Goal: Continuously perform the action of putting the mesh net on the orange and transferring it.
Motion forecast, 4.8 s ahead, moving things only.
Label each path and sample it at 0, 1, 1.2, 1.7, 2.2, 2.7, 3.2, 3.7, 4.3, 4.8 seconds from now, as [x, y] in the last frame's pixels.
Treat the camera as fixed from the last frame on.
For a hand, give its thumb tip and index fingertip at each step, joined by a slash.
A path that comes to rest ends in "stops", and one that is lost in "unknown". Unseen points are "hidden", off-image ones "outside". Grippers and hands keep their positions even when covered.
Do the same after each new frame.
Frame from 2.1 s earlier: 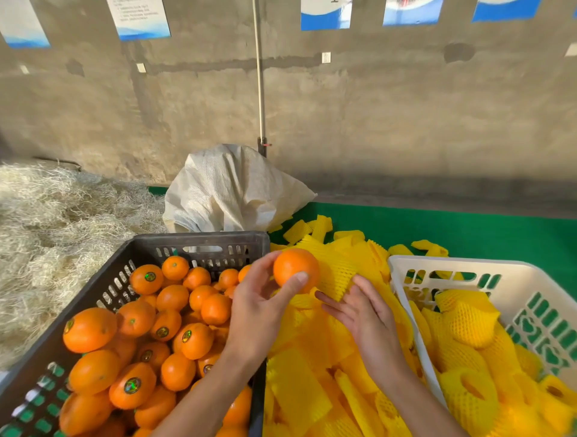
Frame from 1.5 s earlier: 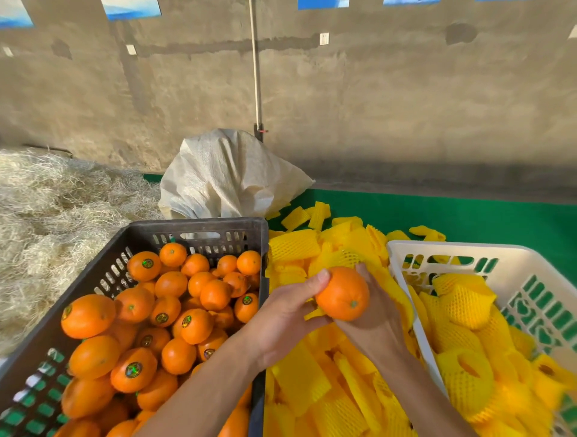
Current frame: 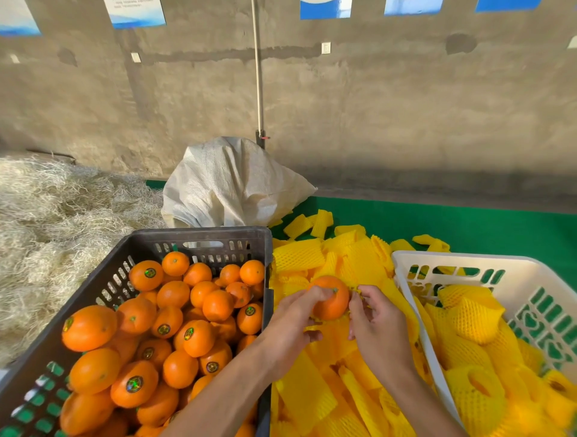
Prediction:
orange: [329, 298] [317, 282] [341, 288] [350, 288] hidden hidden hidden hidden hidden hidden
yellow mesh net: [350, 293] [318, 278] [341, 287] [350, 287] [443, 337] stops
orange: hidden hidden hidden hidden hidden hidden [207, 314] [263, 267] [313, 280] [346, 311]
yellow mesh net: hidden hidden hidden hidden hidden hidden [308, 327] [318, 306] [360, 287] [338, 286]
left hand: [332, 289]/[332, 286] [306, 292]/[321, 293] [306, 272]/[335, 295] [327, 281]/[339, 286] [318, 277]/[326, 268] [268, 270]/[275, 264] [226, 341]/[204, 298] [271, 266]/[253, 241] [308, 277]/[321, 279] [332, 298]/[343, 306]
right hand: [351, 294]/[345, 297] [326, 302]/[361, 255] [327, 302]/[367, 255] [337, 295]/[343, 292] [394, 273]/[380, 273] [290, 399]/[306, 371] [312, 316]/[319, 322] [328, 300]/[332, 282] [335, 304]/[362, 278] [320, 318]/[338, 275]

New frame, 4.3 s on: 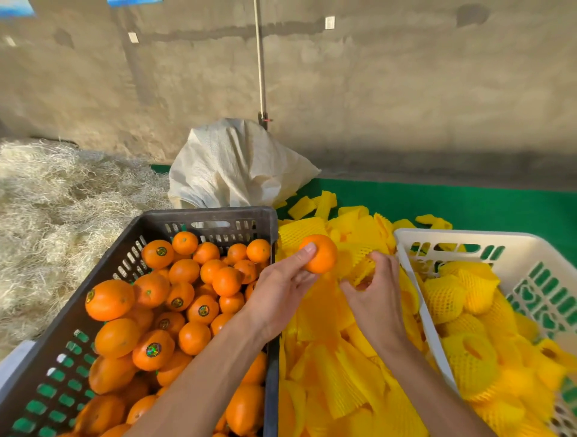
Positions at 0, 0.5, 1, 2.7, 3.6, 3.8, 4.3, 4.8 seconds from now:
orange: [317, 253] [349, 281] [314, 267] hidden hidden hidden hidden hidden
yellow mesh net: [362, 261] [341, 258] [334, 280] [432, 268] stops
orange: hidden hidden hidden hidden [259, 252] [294, 238] [320, 261] [329, 257]
yellow mesh net: hidden hidden hidden [344, 293] [342, 267] [352, 260] [349, 263] [360, 265]
left hand: [313, 250]/[325, 253] [335, 269]/[346, 278] [323, 260]/[317, 272] [258, 336]/[255, 327] [268, 258]/[255, 231] [298, 243]/[280, 215] [306, 249]/[316, 251] [313, 246]/[322, 250]
right hand: [338, 277]/[365, 253] [324, 289]/[341, 249] [326, 286]/[324, 259] [338, 300]/[346, 287] [351, 263]/[358, 269] [345, 265]/[357, 256] [354, 260]/[350, 239] [360, 261]/[355, 256]

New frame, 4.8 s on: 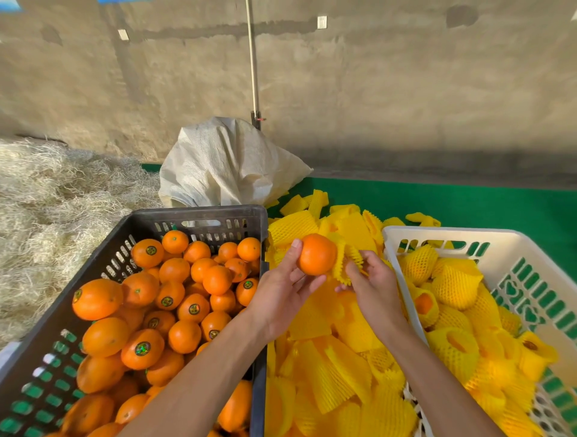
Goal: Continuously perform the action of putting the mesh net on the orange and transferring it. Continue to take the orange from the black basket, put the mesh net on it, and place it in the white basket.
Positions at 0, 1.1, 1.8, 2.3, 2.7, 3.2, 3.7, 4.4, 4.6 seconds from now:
orange: [316, 254] [333, 278] [327, 267] [302, 259] [375, 247] hidden hidden hidden hidden
yellow mesh net: [347, 261] [347, 259] [339, 258] [312, 253] [385, 249] [425, 269] stops
yellow mesh net: hidden hidden hidden hidden hidden [330, 286] [327, 277] [329, 272] [349, 264]
left hand: [301, 243]/[311, 247] [333, 258]/[323, 275] [335, 269]/[319, 247] [304, 262]/[278, 230] [331, 271]/[330, 244] [325, 295]/[325, 276] [329, 274]/[317, 262] [312, 256]/[317, 275] [292, 244]/[296, 239]
right hand: [347, 258]/[342, 253] [352, 253]/[346, 252] [348, 254]/[348, 264] [350, 254]/[340, 268] [400, 239]/[366, 248] [330, 296]/[333, 278] [332, 269]/[331, 285] [334, 271]/[336, 262] [345, 261]/[340, 265]

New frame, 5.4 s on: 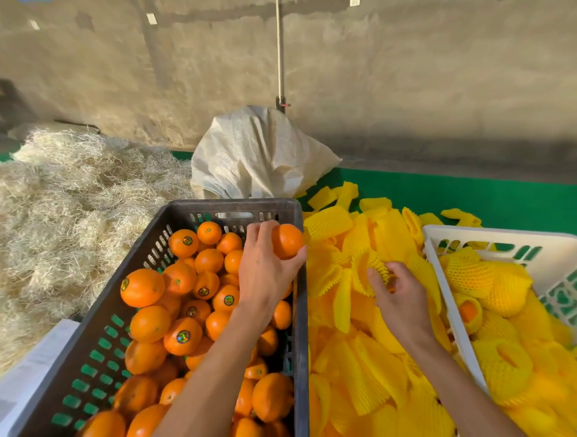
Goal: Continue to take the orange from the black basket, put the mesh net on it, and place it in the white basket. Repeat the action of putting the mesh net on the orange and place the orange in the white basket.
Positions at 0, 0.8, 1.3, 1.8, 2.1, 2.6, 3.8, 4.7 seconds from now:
orange: [287, 241] [395, 277] [374, 277] [344, 260] [401, 249] hidden hidden hidden
yellow mesh net: [371, 271] [401, 263] [399, 269] [348, 259] [407, 256] outside hidden hidden
orange: hidden hidden hidden hidden hidden hidden [262, 272] [339, 249]
left hand: [307, 246]/[281, 224] [401, 267]/[396, 261] [393, 291]/[373, 254] [336, 262]/[330, 235] [381, 273]/[367, 233] [289, 247]/[294, 262] [278, 284]/[262, 271] [330, 233]/[346, 248]
right hand: [371, 269]/[373, 269] [378, 276]/[382, 276] [397, 255]/[391, 255] [383, 253]/[353, 278] [430, 248]/[396, 246] [354, 292]/[363, 273] [373, 268]/[382, 272] [377, 258]/[366, 255]

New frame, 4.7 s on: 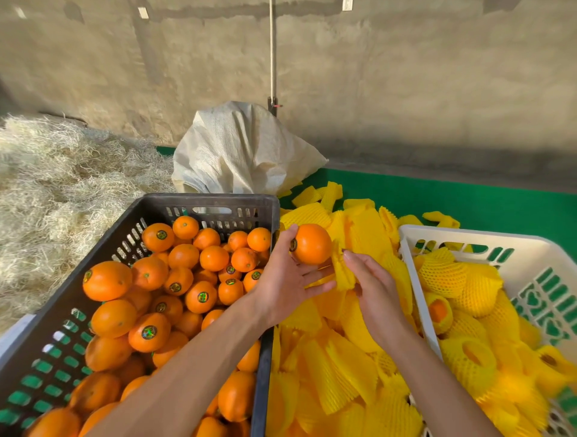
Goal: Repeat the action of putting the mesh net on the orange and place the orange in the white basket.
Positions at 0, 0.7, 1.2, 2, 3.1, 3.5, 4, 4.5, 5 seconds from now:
orange: [311, 244] [344, 267] [331, 266] [320, 260] [333, 250] [326, 251] hidden hidden hidden
yellow mesh net: [343, 263] [360, 277] [356, 276] [330, 253] [327, 261] [322, 254] [550, 360] stops
yellow mesh net: hidden hidden hidden hidden hidden hidden hidden [338, 283] [291, 272]
left hand: [301, 227]/[319, 244] [331, 243]/[341, 252] [346, 249]/[324, 262] [329, 250]/[314, 248] [348, 254]/[320, 232] [336, 258]/[326, 219] [346, 264]/[346, 247] [335, 266]/[337, 273] [286, 250]/[288, 246]
right hand: [346, 254]/[338, 251] [339, 280]/[342, 276] [359, 256]/[347, 258] [346, 264]/[349, 243] [353, 269]/[359, 264] [371, 247]/[347, 266] [402, 242]/[387, 242] [326, 301]/[348, 272] [301, 255]/[301, 244]

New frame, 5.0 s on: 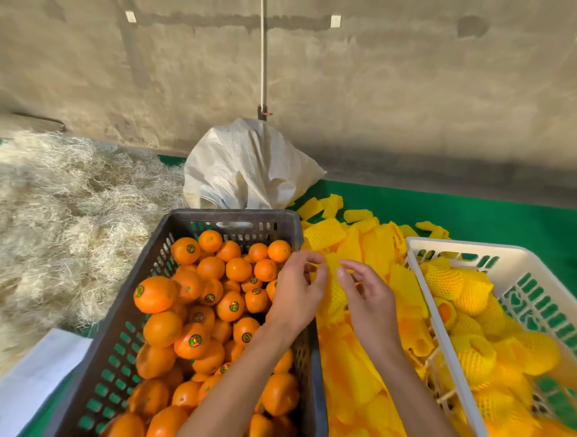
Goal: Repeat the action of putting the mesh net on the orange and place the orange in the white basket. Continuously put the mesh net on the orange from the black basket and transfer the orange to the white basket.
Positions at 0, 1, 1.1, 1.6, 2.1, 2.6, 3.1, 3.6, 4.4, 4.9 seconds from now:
orange: hidden [224, 294] [241, 299] [280, 318] [294, 344] [307, 350] [304, 331] [377, 304] hidden hidden
yellow mesh net: [332, 284] [269, 314] [290, 309] [314, 314] [323, 334] [305, 321] [315, 331] [383, 305] [510, 332] [532, 328]
left hand: [324, 265]/[325, 261] [215, 278]/[225, 286] [225, 286]/[244, 288] [255, 306]/[315, 318] [272, 316]/[287, 323] [299, 314]/[306, 336] [321, 332]/[284, 317] [362, 287]/[381, 289] [508, 303]/[492, 302] [380, 282]/[375, 280]
right hand: [343, 270]/[341, 260] [272, 314]/[272, 295] [288, 312]/[288, 292] [321, 311]/[322, 314] [321, 331]/[311, 339] [329, 321]/[327, 314] [353, 316]/[346, 308] [403, 318]/[405, 285] [517, 342]/[522, 323] [408, 318]/[398, 306]

